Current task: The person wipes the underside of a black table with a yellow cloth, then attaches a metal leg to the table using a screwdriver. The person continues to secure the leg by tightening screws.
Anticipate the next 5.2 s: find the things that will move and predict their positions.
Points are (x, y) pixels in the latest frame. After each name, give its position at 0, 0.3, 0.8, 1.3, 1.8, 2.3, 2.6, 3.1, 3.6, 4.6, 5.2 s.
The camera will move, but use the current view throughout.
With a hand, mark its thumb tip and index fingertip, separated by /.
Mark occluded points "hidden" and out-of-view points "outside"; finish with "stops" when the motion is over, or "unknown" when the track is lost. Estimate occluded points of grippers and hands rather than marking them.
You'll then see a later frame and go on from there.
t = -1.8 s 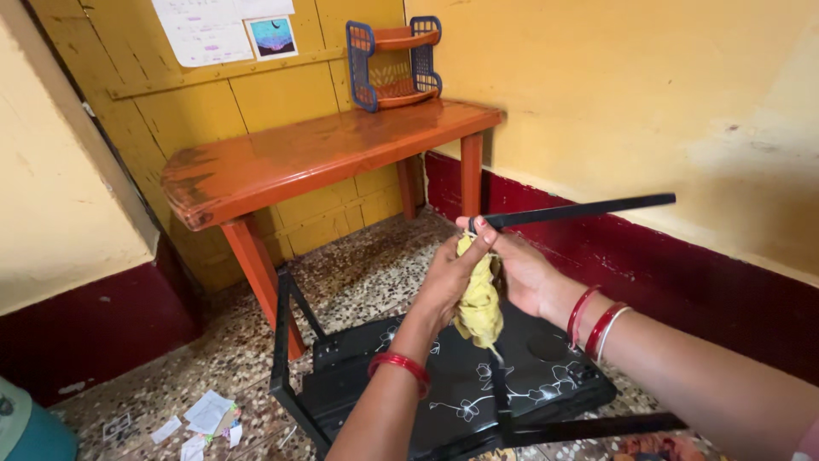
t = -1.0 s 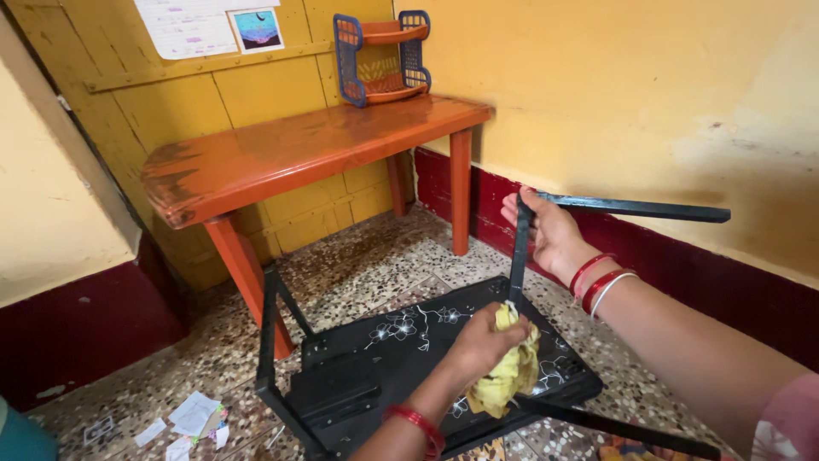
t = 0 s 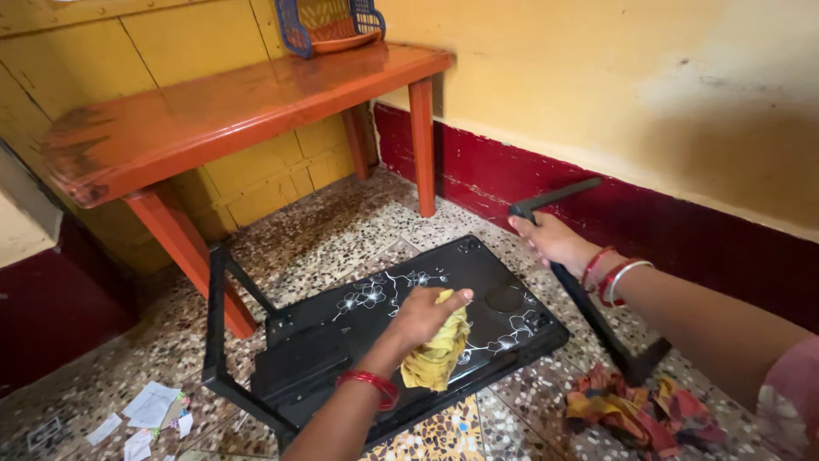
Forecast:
yellow cloth: (438, 346) (443, 339) (476, 329) (444, 376) (502, 327) (508, 340) (504, 340) (504, 338) (503, 337) (506, 348) (512, 339)
black U-shaped metal table leg: (576, 292) (613, 329) (631, 409) (629, 398) stops
left hand: (470, 292)/(454, 310) (455, 290)/(453, 302) (480, 296)/(475, 291) (457, 334)/(450, 334) (548, 299)/(541, 293) (562, 308)/(567, 303) (542, 320)/(550, 316) (553, 333)/(554, 318) (550, 343)/(554, 315) (557, 328)/(560, 332) (546, 318)/(556, 310)
right hand: (511, 220)/(524, 236) (539, 263)/(551, 277) (568, 374)/(587, 376) (555, 329)/(550, 315) (586, 350)/(577, 329) (577, 362)/(571, 337) (565, 364)/(557, 335) (569, 364)/(565, 340) (568, 354)/(567, 340) (580, 361)/(567, 342) (570, 364)/(560, 338)

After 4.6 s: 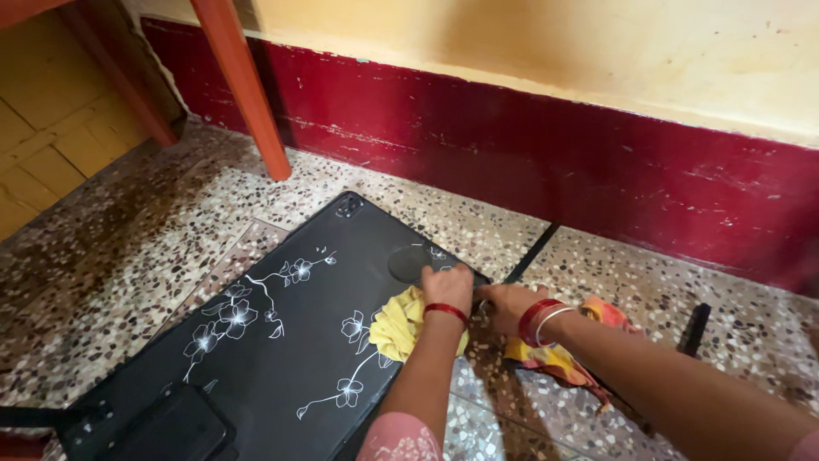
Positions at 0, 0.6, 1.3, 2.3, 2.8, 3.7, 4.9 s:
yellow cloth: (412, 323) (418, 317) (409, 323) (366, 291) (340, 261) stops
left hand: (459, 282)/(462, 284) (449, 279)/(456, 266) (452, 283)/(453, 273) (357, 267)/(351, 243) (347, 228)/(340, 209) (344, 217)/(341, 208) (346, 217)/(332, 218)
right hand: (498, 317)/(476, 299) (489, 325)/(469, 297) (479, 296)/(467, 268) (405, 304)/(382, 232) (407, 309)/(380, 238) stops

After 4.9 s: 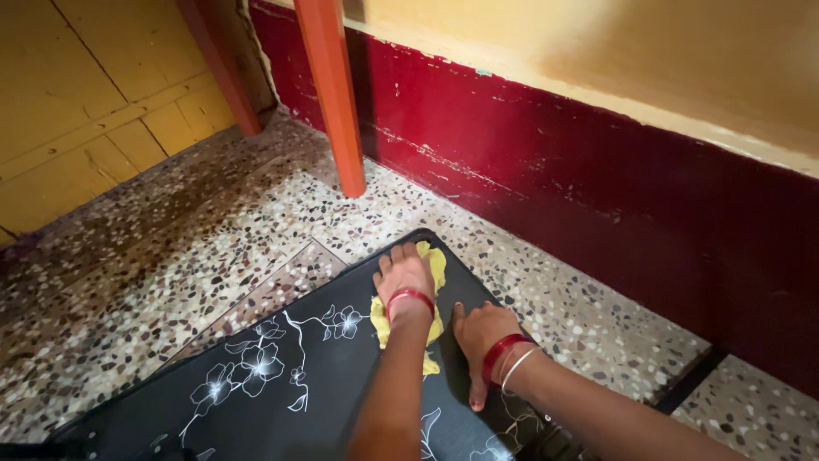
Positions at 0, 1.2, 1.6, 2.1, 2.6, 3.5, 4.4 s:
yellow cloth: (412, 305) (405, 318) (361, 340) (419, 410) outside outside outside
left hand: (427, 257)/(409, 252) (424, 295)/(431, 267) (391, 318)/(375, 282) (465, 404)/(453, 348) outside/(486, 448) outside outside
right hand: (483, 409)/(464, 299) (481, 404)/(461, 298) (482, 384)/(471, 309) (594, 433)/(508, 331) (574, 400)/(511, 356) (531, 423)/(520, 358) outside/(457, 447)

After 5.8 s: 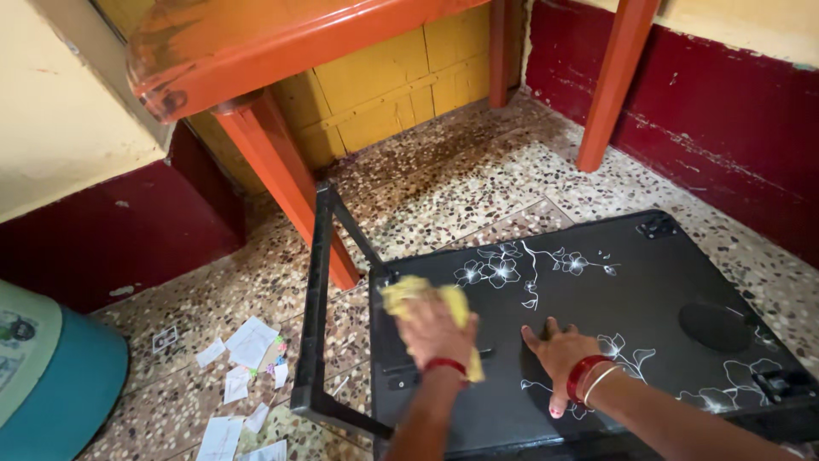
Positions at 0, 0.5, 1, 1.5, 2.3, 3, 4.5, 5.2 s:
yellow cloth: (433, 323) (424, 293) (480, 272) (482, 255) (315, 340) (394, 310) (449, 330) (452, 365)
small black table drawer: (420, 343) (420, 343) (420, 343) (420, 343) (403, 340) (393, 347) (364, 350) (364, 350)
left hand: (474, 316)/(433, 287) (434, 278)/(416, 261) (497, 278)/(486, 256) (485, 224)/(472, 212) (297, 302)/(318, 310) (387, 284)/(394, 287) (454, 342)/(449, 304) (454, 380)/(463, 354)
right hand: (563, 416)/(522, 323) (547, 404)/(521, 321) (547, 396)/(517, 320) (531, 381)/(520, 329) (470, 347)/(469, 319) (466, 365)/(465, 318) (478, 391)/(479, 301) (482, 392)/(470, 317)

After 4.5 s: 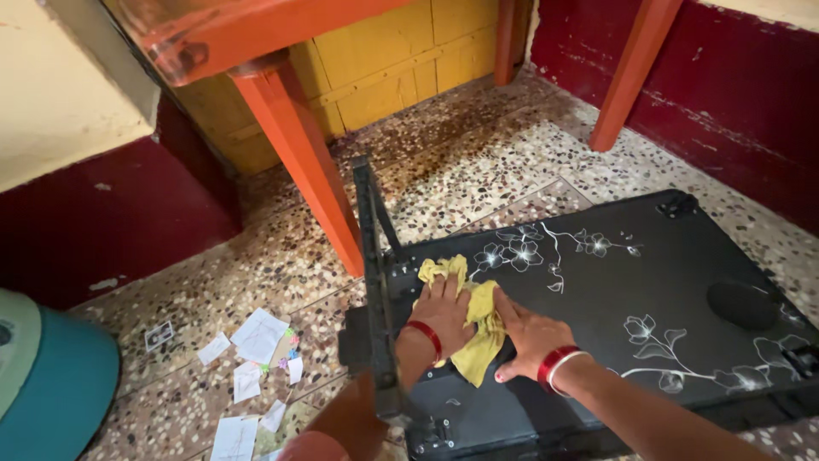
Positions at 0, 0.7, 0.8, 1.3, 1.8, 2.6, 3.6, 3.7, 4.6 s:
yellow cloth: (466, 318) (476, 355) (472, 359) (432, 311) (452, 299) (452, 295) (396, 300) (396, 297) (404, 296)
left hand: (472, 330)/(465, 290) (479, 370)/(488, 343) (458, 371)/(482, 350) (438, 297)/(423, 266) (454, 286)/(445, 275) (452, 260)/(437, 231) (375, 288)/(364, 290) (370, 284)/(356, 283) (385, 278)/(376, 282)
right hand: (502, 380)/(500, 287) (506, 382)/(489, 304) (507, 383)/(490, 306) (514, 396)/(493, 307) (512, 397)/(497, 306) (514, 403)/(496, 309) stops

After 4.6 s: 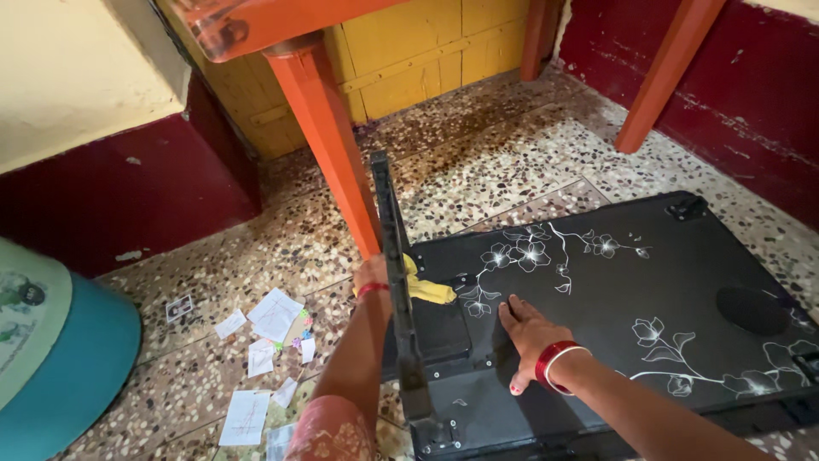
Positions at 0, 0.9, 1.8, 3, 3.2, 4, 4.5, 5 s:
yellow cloth: (417, 283) (428, 297) outside (481, 385) (484, 402) (499, 433) (464, 385) (525, 452)
left hand: (399, 264)/(390, 267) (423, 308)/(433, 286) outside/(408, 457) (484, 403)/(473, 354) (490, 440)/(483, 388) (476, 421)/(465, 396) (464, 399)/(453, 373) (508, 450)/(506, 431)
right hand: (520, 393)/(503, 304) (522, 386)/(509, 304) (551, 434)/(532, 359) (573, 451)/(535, 354) (575, 451)/(535, 355) (572, 446)/(543, 358) (572, 444)/(543, 356) (579, 444)/(540, 363)

